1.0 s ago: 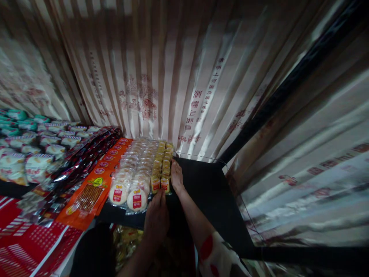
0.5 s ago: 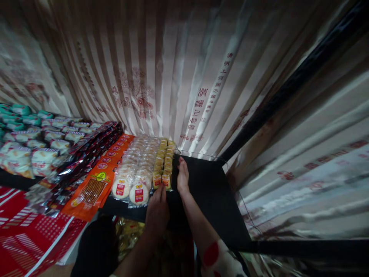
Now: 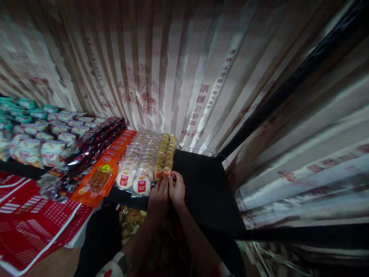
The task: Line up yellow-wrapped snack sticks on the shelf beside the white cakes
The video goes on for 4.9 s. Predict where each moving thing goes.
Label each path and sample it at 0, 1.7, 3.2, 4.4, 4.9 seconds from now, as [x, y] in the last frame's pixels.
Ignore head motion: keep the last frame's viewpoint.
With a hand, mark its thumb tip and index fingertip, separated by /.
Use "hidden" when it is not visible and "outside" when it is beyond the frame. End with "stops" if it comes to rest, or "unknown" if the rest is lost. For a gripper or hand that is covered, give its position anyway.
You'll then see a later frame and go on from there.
yellow-wrapped snack stick: hidden hidden [186, 197] [180, 146] [179, 146]
left hand: [167, 190]/[169, 178] [149, 224]/[150, 212] [181, 200]/[175, 198] unknown

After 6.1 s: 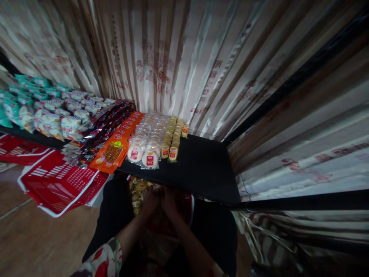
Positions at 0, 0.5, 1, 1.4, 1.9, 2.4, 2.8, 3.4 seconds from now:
yellow-wrapped snack stick: hidden [155, 190] [161, 196] [182, 190] [201, 186] [202, 183] [199, 178] [197, 172]
left hand: [156, 192]/[156, 188] [153, 199]/[153, 196] [158, 206]/[155, 196] [178, 197]/[176, 187] [197, 194]/[192, 185] [202, 191]/[196, 184] [191, 186]/[194, 179] [185, 178]/[193, 172]
right hand: [163, 192]/[158, 186] [161, 197]/[158, 191] [164, 203]/[163, 196] [185, 195]/[185, 187] [208, 186]/[208, 181] [211, 184]/[209, 179] [211, 181]/[206, 174] [204, 175]/[203, 169]

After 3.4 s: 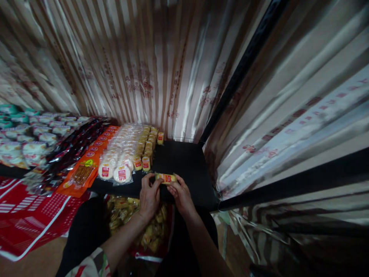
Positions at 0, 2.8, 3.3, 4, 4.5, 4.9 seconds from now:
yellow-wrapped snack stick: [166, 178] [161, 139] stops
right hand: [172, 181]/[174, 174] [163, 142]/[163, 140] [163, 144]/[163, 139] [164, 171]/[161, 164] unknown

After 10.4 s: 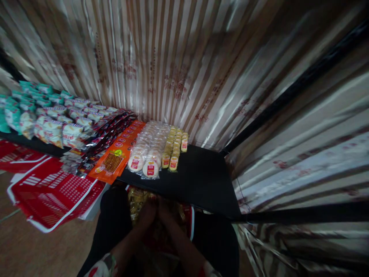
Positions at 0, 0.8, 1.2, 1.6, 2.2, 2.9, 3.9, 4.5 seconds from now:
yellow-wrapped snack stick: hidden [155, 206] [173, 193] [188, 166] [185, 148] stops
left hand: [154, 198]/[156, 203] [150, 220]/[151, 207] [170, 208]/[170, 194] [192, 181]/[191, 173] [191, 160]/[188, 154] [189, 158]/[186, 154] [188, 190]/[190, 183] [145, 206]/[145, 203]
right hand: [157, 198]/[151, 196] [160, 214]/[157, 206] [178, 202]/[177, 192] [192, 172]/[190, 167] [189, 154]/[188, 149] [188, 155]/[186, 148] [187, 185]/[181, 177] [153, 207]/[147, 200]

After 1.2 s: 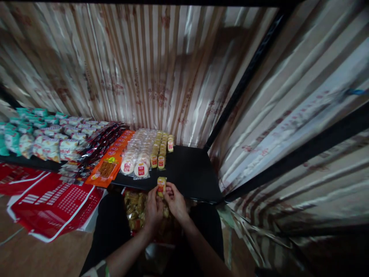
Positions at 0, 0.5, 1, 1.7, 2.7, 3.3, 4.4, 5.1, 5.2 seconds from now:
yellow-wrapped snack stick: [161, 187] [174, 162] [171, 148] stops
yellow-wrapped snack stick: hidden hidden hidden hidden hidden hidden [150, 208] [166, 197] [169, 194]
left hand: [158, 198]/[158, 188] [176, 174]/[176, 168] [175, 157]/[173, 153] [174, 157]/[172, 153] [173, 182]/[175, 177] [140, 205]/[140, 203] [144, 210]/[147, 207] [159, 189]/[164, 199] [163, 187]/[165, 196]
right hand: [165, 193]/[164, 185] [177, 168]/[175, 163] [174, 153]/[173, 149] [174, 154]/[172, 149] [173, 179]/[168, 173] [147, 206]/[142, 200] [159, 210]/[155, 203] [176, 199]/[173, 196] [178, 196]/[175, 193]

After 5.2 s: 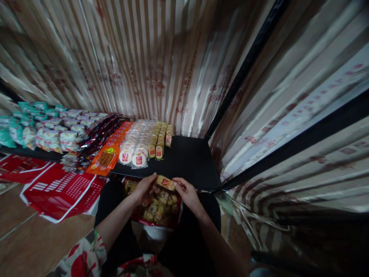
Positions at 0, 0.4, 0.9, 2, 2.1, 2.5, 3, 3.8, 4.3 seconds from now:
yellow-wrapped snack stick: [165, 182] [173, 171] [173, 152] [168, 142] stops
yellow-wrapped snack stick: hidden hidden hidden hidden hidden hidden hidden [143, 189] [154, 184]
left hand: [159, 175]/[161, 184] [168, 174]/[168, 174] [171, 162]/[171, 158] [171, 151]/[172, 147] [171, 151]/[172, 148] [156, 173]/[161, 170] [135, 187]/[136, 181] [141, 190]/[141, 191] [151, 182]/[151, 179]
right hand: [174, 183]/[172, 181] [176, 173]/[176, 170] [175, 153]/[175, 148] [173, 149]/[171, 144] [173, 150]/[171, 144] [161, 170]/[158, 166] [137, 188]/[133, 186] [148, 193]/[143, 184] [160, 187]/[159, 184]

